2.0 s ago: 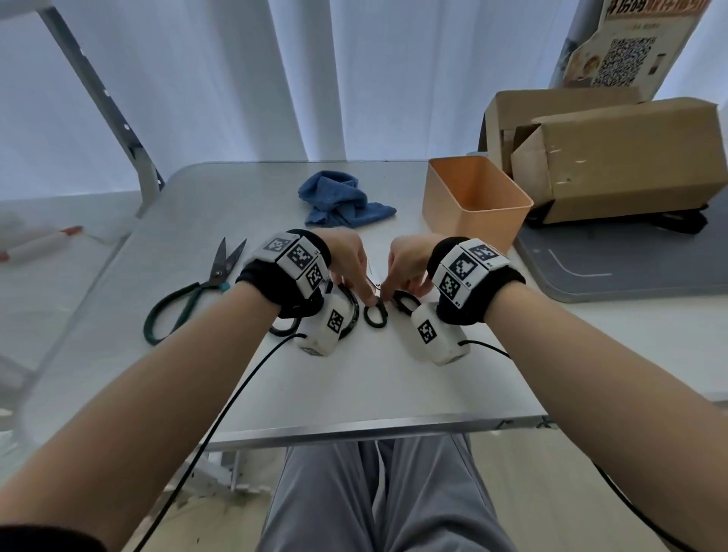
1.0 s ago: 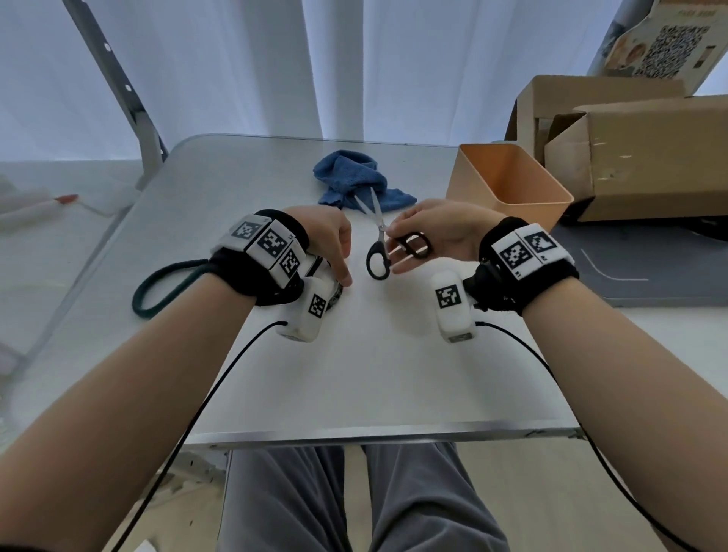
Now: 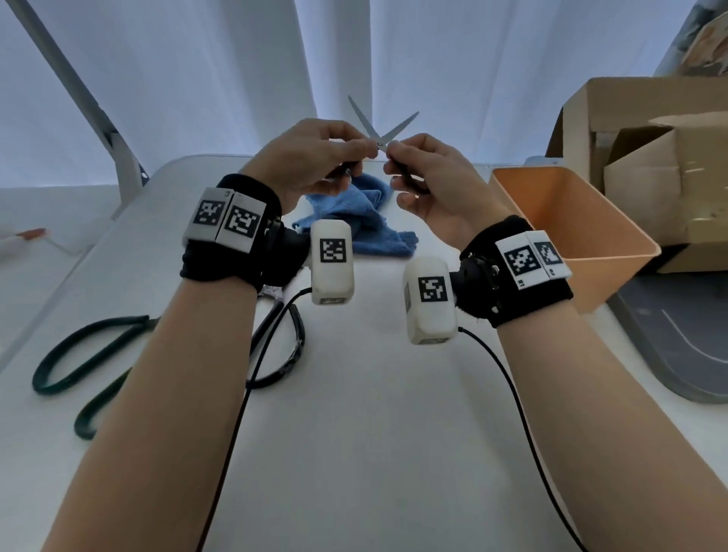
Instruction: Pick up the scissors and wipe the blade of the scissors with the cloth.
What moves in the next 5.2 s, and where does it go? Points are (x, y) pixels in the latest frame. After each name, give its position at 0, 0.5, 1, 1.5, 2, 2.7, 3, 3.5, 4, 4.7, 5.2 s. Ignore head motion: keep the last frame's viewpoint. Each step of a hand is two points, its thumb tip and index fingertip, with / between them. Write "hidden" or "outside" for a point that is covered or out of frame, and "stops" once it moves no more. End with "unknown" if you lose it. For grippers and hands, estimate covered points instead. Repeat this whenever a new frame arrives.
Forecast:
small black-handled scissors: (381, 143) (358, 131) (352, 122) (356, 113) (343, 102) (362, 100) (366, 94) (375, 97) (377, 107) (380, 101) (383, 97)
blue cloth: (362, 216) (362, 216) (362, 216) (355, 211) (376, 188) (367, 193) (366, 199) stops
left hand: (378, 147)/(373, 157) (353, 131)/(348, 141) (346, 119)/(340, 125) (352, 109)/(344, 115) (336, 99)/(339, 104) (354, 96)/(349, 103) (361, 87)/(352, 97) (374, 92)/(361, 98) (375, 101)/(362, 104) (381, 99)/(367, 101) (381, 101)/(368, 104)
right hand: (388, 150)/(401, 158) (409, 157)/(389, 178) (384, 255)/(388, 245) (394, 208)/(392, 208) (414, 104)/(411, 103) (406, 106)/(402, 76) (384, 83)/(384, 71) (379, 79)/(386, 74) (384, 81)/(398, 75) (392, 84)/(392, 68) (391, 84)/(396, 69)

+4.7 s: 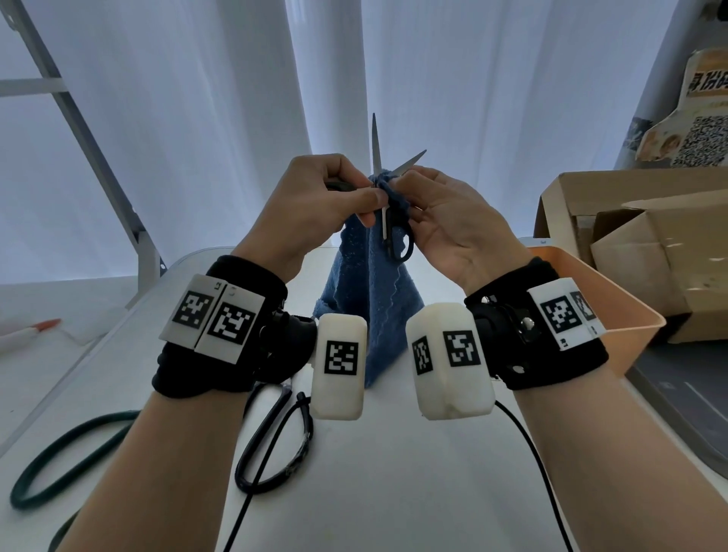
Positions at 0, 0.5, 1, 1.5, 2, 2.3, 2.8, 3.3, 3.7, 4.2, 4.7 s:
small black-handled scissors: (382, 198) (385, 195) (382, 194) (378, 207) (370, 202) (368, 203) (365, 204) (360, 199) (357, 200) (366, 201) (373, 215)
left hand: (382, 197)/(370, 199) (383, 198)/(372, 201) (381, 197)/(368, 202) (376, 210)/(361, 213) (374, 207)/(353, 211) (370, 210)/(350, 211) (369, 214)/(351, 211) (365, 208)/(343, 210) (361, 210)/(341, 211) (368, 212)/(346, 209) (378, 225)/(358, 221)
right hand: (391, 185)/(390, 173) (391, 185)/(393, 174) (388, 180)/(395, 173) (381, 195)/(391, 186) (373, 191)/(383, 188) (373, 196)/(381, 185) (370, 193)/(389, 182) (379, 190)/(394, 180) (382, 221)/(382, 189) (364, 185)/(362, 189) (384, 214)/(398, 214)

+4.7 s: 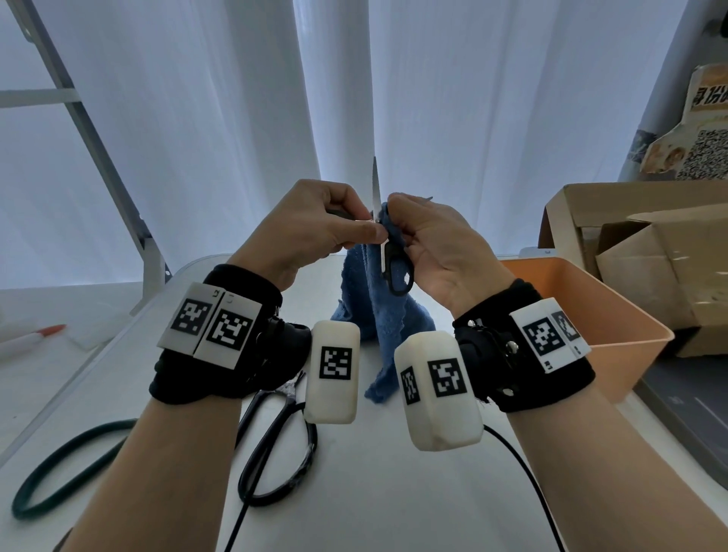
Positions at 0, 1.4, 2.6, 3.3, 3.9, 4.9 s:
small black-handled scissors: (380, 225) (373, 210) (375, 207) (373, 208) (372, 211) (366, 208)
blue cloth: (380, 302) (375, 291) (379, 286) (377, 285) (379, 286) (379, 291)
left hand: (385, 235)/(365, 231) (378, 219)/(358, 222) (376, 217)/(358, 220) (375, 217)/(357, 220) (376, 220)/(356, 224) (374, 216)/(349, 222)
right hand: (390, 225)/(404, 225) (380, 202)/(392, 179) (379, 193)/(383, 185) (375, 193)/(382, 183) (380, 199)/(383, 187) (406, 206)/(399, 196)

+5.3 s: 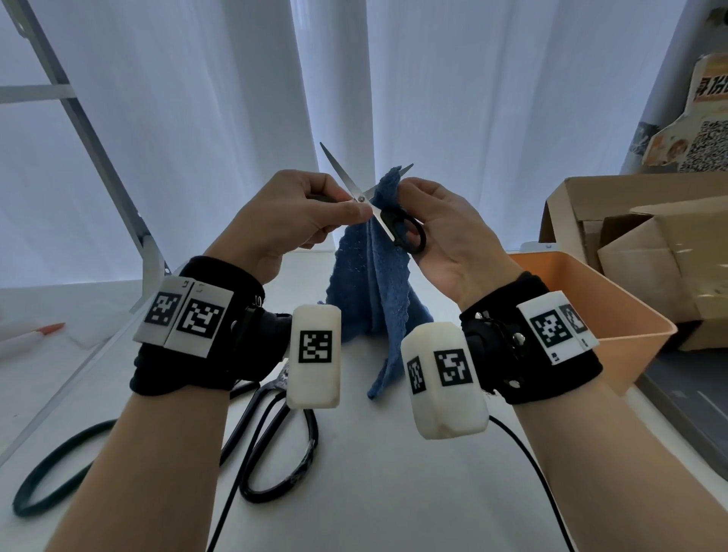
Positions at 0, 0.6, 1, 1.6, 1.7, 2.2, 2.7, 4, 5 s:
small black-handled scissors: (366, 201) (369, 208) (366, 207) (372, 215) (372, 215) (371, 215) (370, 215) (369, 210) (362, 206)
left hand: (372, 211)/(346, 216) (376, 219)/(349, 220) (373, 220)/(346, 218) (374, 229)/(350, 222) (375, 229)/(350, 222) (374, 230)/(350, 223) (374, 229)/(351, 224) (376, 225)/(349, 220) (373, 221)/(342, 217)
right hand: (393, 186)/(398, 184) (388, 195)/(396, 184) (388, 195)/(395, 182) (388, 198)/(394, 186) (389, 199)/(394, 188) (383, 200)/(390, 188) (384, 202)/(392, 190) (391, 200)/(395, 187) (412, 198)/(409, 196)

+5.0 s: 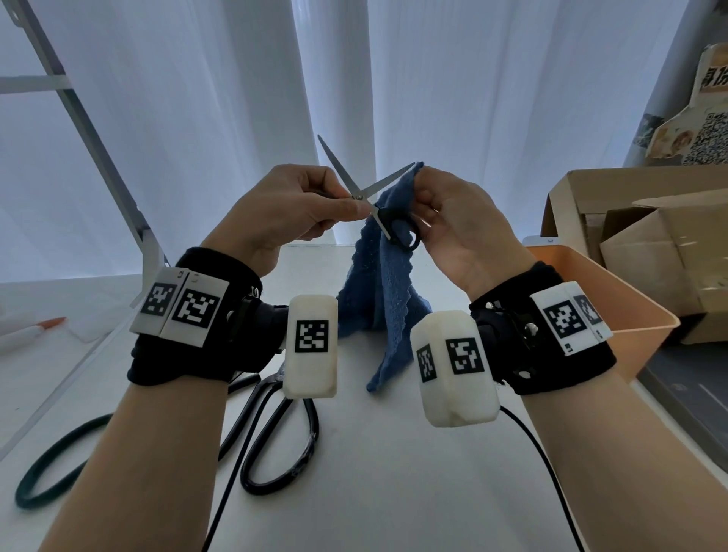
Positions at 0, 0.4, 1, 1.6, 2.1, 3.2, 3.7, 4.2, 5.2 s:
small black-handled scissors: (363, 198) (362, 199) (364, 203) (361, 211) (364, 214) (357, 221) (354, 222) (355, 217) (354, 205)
blue cloth: (383, 280) (397, 263) (394, 269) (406, 264) (399, 274) (395, 271) (394, 283) (394, 282) (387, 282)
left hand: (374, 213)/(343, 209) (373, 213)/(349, 211) (374, 218)/(347, 211) (366, 226)/(340, 218) (368, 232)/(344, 222) (360, 241)/(338, 229) (357, 240)/(338, 231) (358, 234)/(347, 227) (362, 208)/(350, 214)
right hand: (414, 190)/(410, 188) (422, 160)/(417, 168) (406, 171)/(409, 163) (424, 157)/(420, 148) (385, 195)/(395, 180) (389, 203)/(387, 179) (372, 218)/(371, 216) (363, 219)/(384, 223) (367, 213)/(391, 221)

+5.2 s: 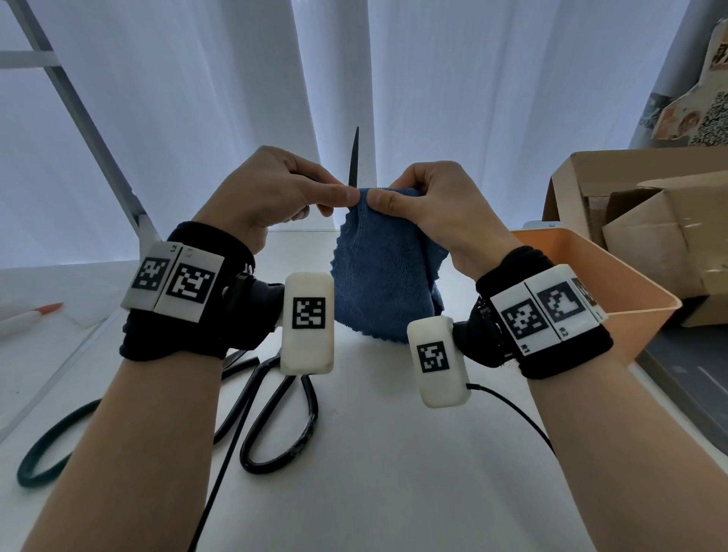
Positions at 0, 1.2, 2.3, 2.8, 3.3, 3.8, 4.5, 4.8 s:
blue cloth: (386, 264) (395, 269) (395, 269) (395, 270) (396, 270) (400, 267) (404, 240) (391, 260)
right hand: (366, 193)/(390, 202) (376, 205)/(401, 208) (370, 203)/(388, 206) (387, 203)/(381, 204) (378, 202)/(386, 207) (371, 195)/(389, 202) (412, 160)/(415, 162) (392, 183)/(380, 178)

